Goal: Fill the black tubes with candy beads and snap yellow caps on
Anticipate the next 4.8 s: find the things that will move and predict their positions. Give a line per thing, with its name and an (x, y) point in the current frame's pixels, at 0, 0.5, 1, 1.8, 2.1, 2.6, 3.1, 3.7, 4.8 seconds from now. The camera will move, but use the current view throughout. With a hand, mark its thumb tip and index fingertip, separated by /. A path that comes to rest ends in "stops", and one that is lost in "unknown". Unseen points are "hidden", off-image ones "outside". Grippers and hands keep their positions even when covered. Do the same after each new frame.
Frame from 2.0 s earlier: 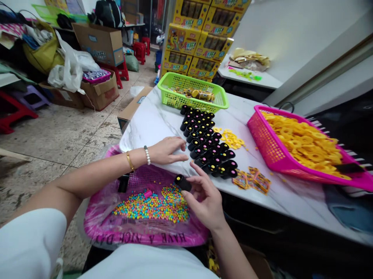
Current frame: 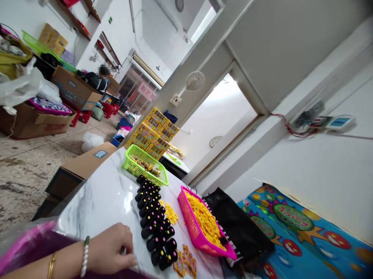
black tube: hidden hidden outside outside outside outside outside outside (132, 184)
left hand: (132, 264)/(128, 268) (131, 255)/(127, 260) outside outside outside outside outside outside (139, 187)/(135, 186)

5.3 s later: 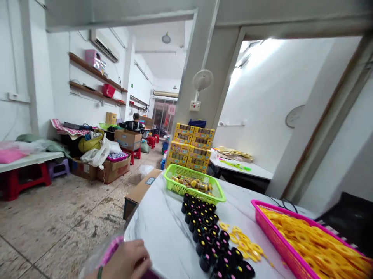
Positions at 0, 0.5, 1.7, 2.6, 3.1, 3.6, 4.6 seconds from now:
black tube: hidden hidden outside outside outside outside (186, 232)
left hand: (149, 260)/(150, 267) outside/(131, 278) outside outside outside outside (188, 241)/(186, 227)

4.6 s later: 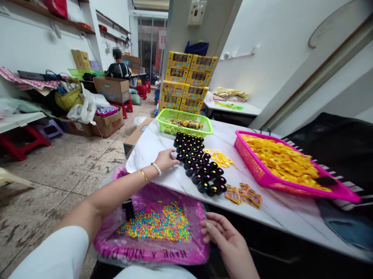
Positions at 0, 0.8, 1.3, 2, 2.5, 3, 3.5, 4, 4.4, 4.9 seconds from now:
black tube: (129, 212) (129, 210) (133, 201) (148, 222) (159, 191) (179, 165) stops
black tube: (127, 204) (127, 204) (127, 204) (127, 204) (127, 204) (127, 204) (135, 210) (160, 224) (152, 225) (156, 221)
left hand: (179, 162)/(177, 154) (131, 206)/(131, 201) (133, 202)/(136, 196) (136, 218)/(140, 205) (160, 196)/(160, 189) (169, 171)/(168, 163) (134, 215)/(134, 211) (137, 232)/(135, 224) (144, 239)/(147, 230) (141, 223)/(145, 217)
right hand: (206, 221)/(205, 215) (148, 216)/(145, 211) (139, 217)/(137, 215) (151, 231)/(147, 218) (162, 216)/(163, 201) (180, 220)/(180, 213) (151, 212)/(147, 205) (172, 229)/(164, 221) (158, 227)/(154, 225) (161, 228)/(155, 219)

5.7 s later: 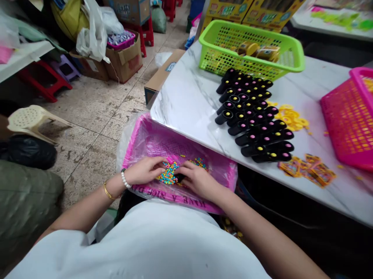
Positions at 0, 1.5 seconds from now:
black tube: (180, 177) (215, 96)
left hand: (164, 170)/(171, 164) (221, 97)/(215, 95)
right hand: (181, 179)/(173, 177) (229, 188)/(226, 184)

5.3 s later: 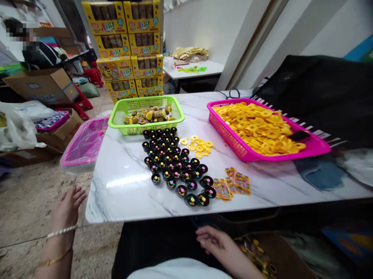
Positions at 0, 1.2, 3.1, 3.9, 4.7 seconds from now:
black tube: (156, 179) (156, 179) (137, 204) (135, 201) (135, 202)
yellow cap: hidden hidden (183, 227) (137, 201) (132, 200)
right hand: (196, 237)/(194, 235) (200, 147)/(198, 143) (188, 218)/(175, 212) (134, 196)/(137, 180) (129, 193)/(139, 196)

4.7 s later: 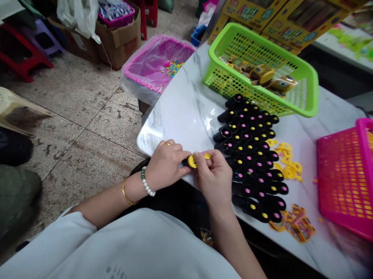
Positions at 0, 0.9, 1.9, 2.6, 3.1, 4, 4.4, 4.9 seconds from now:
black tube: (188, 161) (188, 162) (188, 161) (185, 159) (194, 125) stops
yellow cap: (196, 160) (195, 160) (193, 159) (188, 157) (199, 120) stops
black tube: (245, 204) (245, 204) (245, 204) (245, 204) (245, 204) (248, 199) (198, 172) (194, 173)
yellow cap: hidden hidden hidden hidden (297, 170) (246, 239) (219, 201) (202, 174)
left hand: (192, 165)/(187, 161) (198, 157)/(195, 160) (197, 167)/(198, 158) (192, 159)/(194, 155) (216, 153)/(212, 137) (251, 208)/(242, 192) (202, 178)/(198, 171) (199, 176)/(194, 170)

